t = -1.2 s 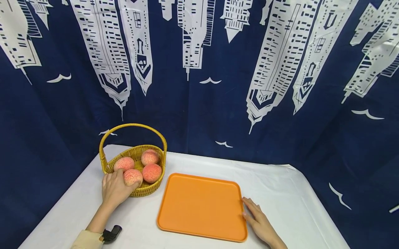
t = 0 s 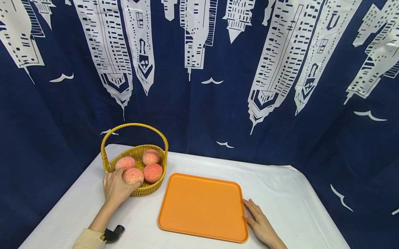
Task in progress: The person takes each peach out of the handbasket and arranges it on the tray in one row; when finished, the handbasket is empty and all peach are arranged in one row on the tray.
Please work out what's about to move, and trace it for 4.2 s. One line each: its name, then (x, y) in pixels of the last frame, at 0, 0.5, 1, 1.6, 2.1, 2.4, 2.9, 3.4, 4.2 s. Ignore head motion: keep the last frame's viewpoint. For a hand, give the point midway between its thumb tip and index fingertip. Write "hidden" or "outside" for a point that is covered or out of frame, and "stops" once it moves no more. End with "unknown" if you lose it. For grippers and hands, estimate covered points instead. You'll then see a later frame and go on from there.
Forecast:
pale speckled peach: (133, 177) (132, 173) (143, 172) (200, 183) (228, 196) (232, 200) (235, 202) stops
left hand: (137, 175) (137, 171) (149, 169) (207, 182) (235, 195) (240, 199) (242, 201) stops

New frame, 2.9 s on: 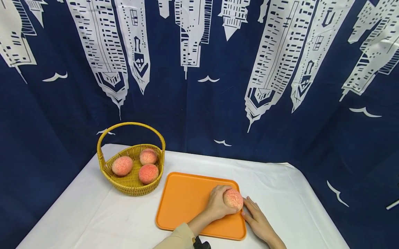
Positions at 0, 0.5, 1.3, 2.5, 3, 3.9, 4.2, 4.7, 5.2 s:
reddish peach: (148, 174) (148, 174) (148, 174) (148, 174) (148, 174) (147, 174) (147, 174) (144, 168) (146, 162)
left hand: (240, 199) (241, 200) (241, 200) (149, 159) (145, 164) (152, 171) (152, 171) (149, 166) (151, 160)

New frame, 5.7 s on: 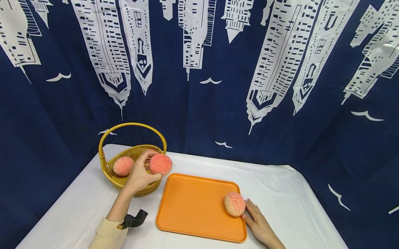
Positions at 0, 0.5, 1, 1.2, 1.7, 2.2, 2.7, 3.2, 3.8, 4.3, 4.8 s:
reddish peach: (161, 165) (187, 179) (210, 192) (213, 196) (215, 200) stops
left hand: (165, 164) (194, 178) (217, 192) (220, 195) (221, 200) (222, 200) (222, 199) (219, 191) (173, 167) (154, 154) (154, 152)

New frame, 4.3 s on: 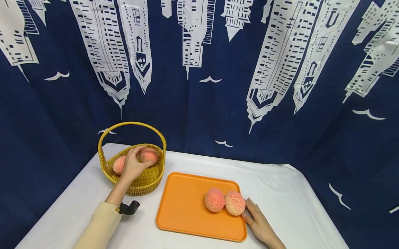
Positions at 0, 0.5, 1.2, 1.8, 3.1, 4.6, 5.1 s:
pink peach: (149, 157) (149, 157) (150, 157) (150, 155) (193, 192) (195, 196) (195, 196)
left hand: (153, 154) (153, 151) (155, 154) (154, 152) (199, 191) (201, 194) (202, 194)

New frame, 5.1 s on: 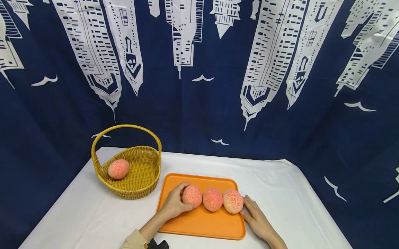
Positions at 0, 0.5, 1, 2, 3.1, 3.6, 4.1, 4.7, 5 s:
pink peach: (118, 169) (118, 169) (118, 169) (119, 169) (125, 166) (128, 163) (147, 168) (169, 186) (170, 188)
left hand: (198, 194) (194, 189) (153, 166) (124, 162) (129, 164) (132, 161) (151, 168) (173, 185) (175, 188)

